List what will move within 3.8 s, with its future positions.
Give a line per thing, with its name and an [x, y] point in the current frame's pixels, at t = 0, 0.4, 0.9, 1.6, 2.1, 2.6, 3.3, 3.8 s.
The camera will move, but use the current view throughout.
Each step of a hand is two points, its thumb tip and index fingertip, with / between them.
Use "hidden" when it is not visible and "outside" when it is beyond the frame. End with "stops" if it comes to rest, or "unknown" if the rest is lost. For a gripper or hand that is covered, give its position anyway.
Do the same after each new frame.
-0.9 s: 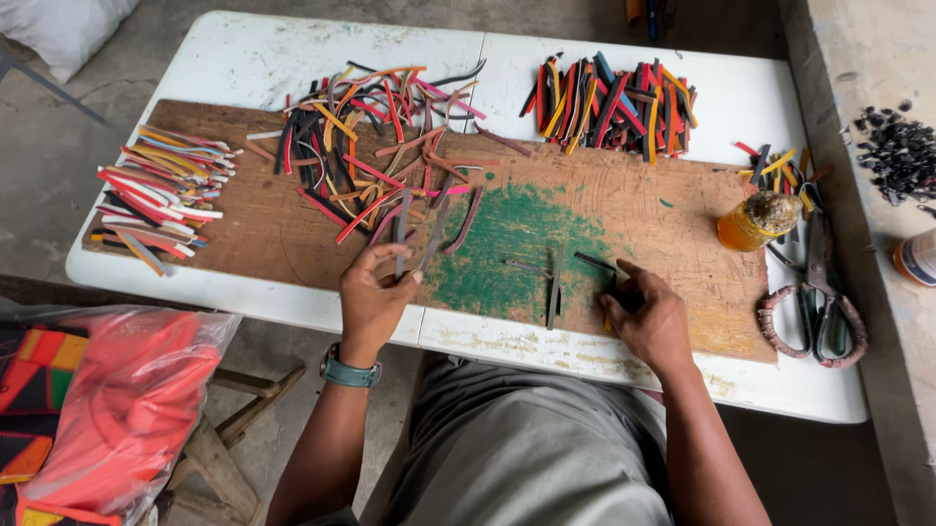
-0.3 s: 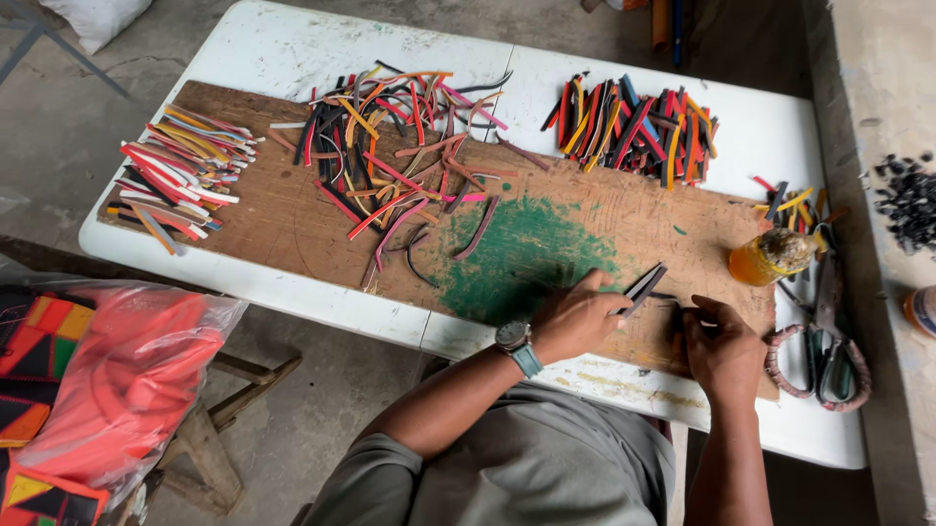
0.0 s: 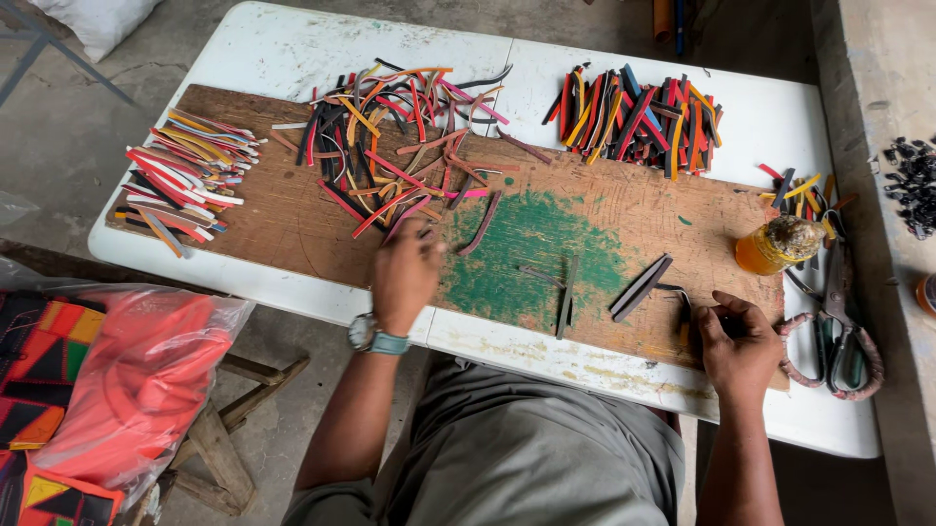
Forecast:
curved black strip: [431, 248] [453, 245] [520, 251] [439, 229] [449, 225] stops
glass jar of amber glue: [766, 250] [766, 250] [766, 250] [766, 250] [766, 250] [758, 305] [666, 222] [647, 219]
glue-crusted jar lid: [793, 237] [793, 237] [793, 237] [793, 237] [793, 237] [795, 297] [909, 280] [756, 301]
left hand: [439, 246]/[424, 228] [444, 256]/[437, 234] [498, 258]/[495, 237] [424, 230]/[428, 220] [518, 226]/[519, 210] [746, 358]/[753, 273] [682, 264]/[685, 211] [649, 248]/[643, 185]
right hand: [703, 309]/[717, 297] [702, 311]/[714, 300] [702, 312]/[713, 302] [741, 304]/[745, 297] [792, 257]/[908, 223] [740, 310]/[781, 275] [866, 295]/outside [737, 306]/[783, 272]

